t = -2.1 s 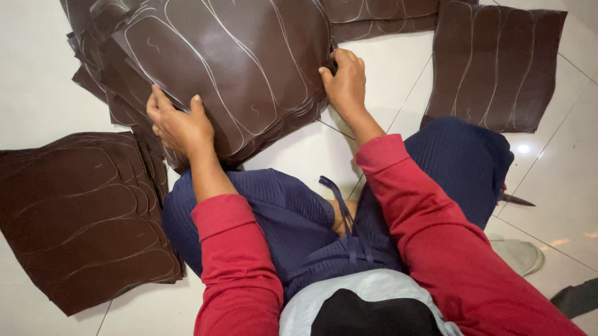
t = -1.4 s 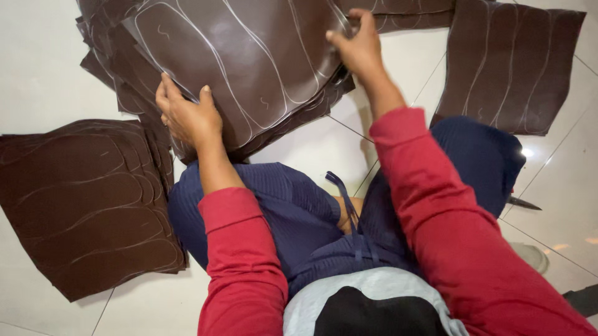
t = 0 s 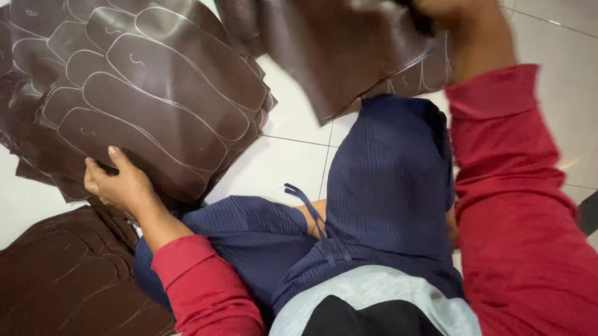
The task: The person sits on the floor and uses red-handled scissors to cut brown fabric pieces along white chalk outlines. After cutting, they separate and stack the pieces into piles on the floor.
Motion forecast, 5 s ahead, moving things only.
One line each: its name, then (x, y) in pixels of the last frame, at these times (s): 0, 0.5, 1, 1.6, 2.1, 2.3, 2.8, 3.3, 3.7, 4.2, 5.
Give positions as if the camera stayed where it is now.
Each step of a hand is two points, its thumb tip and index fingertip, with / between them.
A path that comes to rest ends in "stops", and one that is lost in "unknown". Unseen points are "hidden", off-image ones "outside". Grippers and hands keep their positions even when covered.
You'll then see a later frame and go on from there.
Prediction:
bunch of brown chalk-outlined fabric sheets: (168, 103) (168, 103) (168, 103) (168, 103) (177, 103) (182, 87) (174, 65) (167, 75) (148, 88) (153, 102) (197, 100)
left hand: (112, 150)/(88, 160) (106, 153)/(78, 163) (109, 155)/(80, 165) (121, 148)/(98, 153) (132, 132)/(98, 136) (161, 113)/(152, 109) (117, 108)/(120, 114) (138, 117)/(113, 127) (148, 112)/(151, 128) (129, 129)/(138, 130) (143, 142)/(134, 145)

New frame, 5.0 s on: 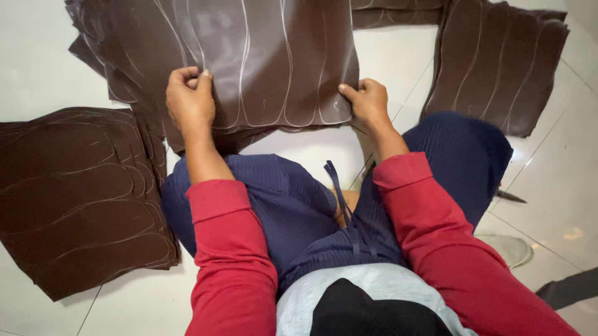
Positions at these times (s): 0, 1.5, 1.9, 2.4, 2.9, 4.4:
bunch of brown chalk-outlined fabric sheets: (278, 54) (274, 69) (259, 61) (277, 73) (270, 57) (281, 71)
left hand: (208, 73)/(196, 73) (203, 64)/(197, 71) (200, 61)/(197, 72) (211, 72)/(196, 69) (212, 67)/(197, 66) (220, 62)/(224, 59)
right hand: (341, 85)/(351, 91) (300, 99)/(294, 90) (311, 65)/(296, 59) (298, 113)/(292, 107) (293, 118)/(287, 113) (362, 90)/(330, 83)

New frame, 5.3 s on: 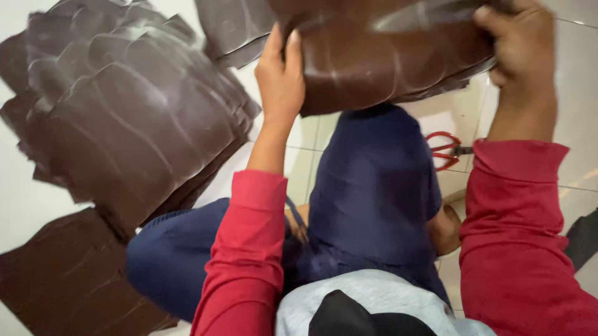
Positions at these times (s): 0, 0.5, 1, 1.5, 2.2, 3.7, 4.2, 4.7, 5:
bunch of brown chalk-outlined fabric sheets: (388, 51) (419, 32) (416, 35) (401, 27) (393, 38) stops
bunch of brown fabric sheets with dark backing: (126, 140) (126, 140) (126, 140) (126, 140) (155, 120) (167, 122) (129, 115) (128, 133) (151, 119)
left hand: (293, 36)/(283, 19) (344, 67)/(321, 50) (344, 79)/(326, 54) (259, 96)/(247, 81) (124, 154)/(86, 175) (118, 125)/(135, 120) (155, 123)/(165, 119) (66, 159)/(75, 146) (206, 132)/(200, 113)
right hand: (474, 16)/(476, 2) (454, 56)/(455, 53) (455, 63)/(463, 61) (444, 45)/(451, 47) unknown

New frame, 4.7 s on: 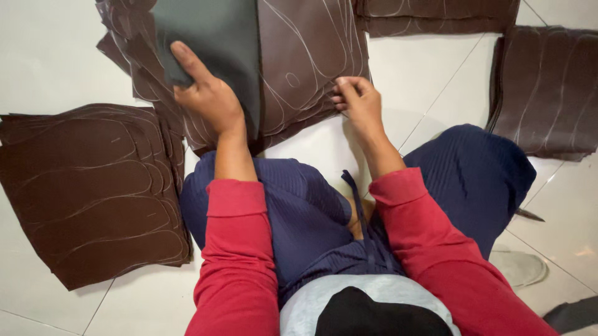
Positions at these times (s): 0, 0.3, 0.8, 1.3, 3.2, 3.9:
bunch of brown fabric sheets with dark backing: (262, 56) (299, 54) (306, 71) (302, 75) (532, 114) (569, 91)
left hand: (184, 51)/(187, 40) (333, 93)/(337, 71) (297, 69)/(287, 61) (233, 68)/(215, 67) (471, 99)/(455, 80) (287, 53)/(273, 37)
right hand: (343, 79)/(337, 83) (378, 55)/(334, 64) (373, 61)/(350, 66) (363, 72)/(348, 77) (565, 117)/(574, 117) (448, 68)/(455, 53)

